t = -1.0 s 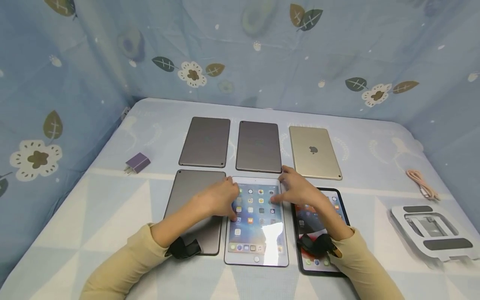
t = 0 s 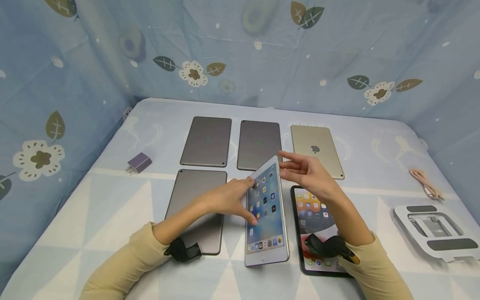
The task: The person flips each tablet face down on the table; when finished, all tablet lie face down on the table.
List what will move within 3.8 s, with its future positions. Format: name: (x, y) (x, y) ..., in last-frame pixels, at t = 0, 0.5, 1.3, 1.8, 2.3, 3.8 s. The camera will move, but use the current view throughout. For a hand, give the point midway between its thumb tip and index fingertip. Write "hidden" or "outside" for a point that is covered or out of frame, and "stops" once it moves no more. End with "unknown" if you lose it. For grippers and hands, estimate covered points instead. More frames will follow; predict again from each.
gold tablet with white bezel: (266, 212) (265, 212) (257, 211) (250, 214) (257, 216) (261, 216)
left hand: (255, 200) (264, 197) (250, 186) (236, 191) (232, 198) (299, 211)
right hand: (278, 163) (272, 169) (260, 190) (258, 194) (264, 198) (333, 192)

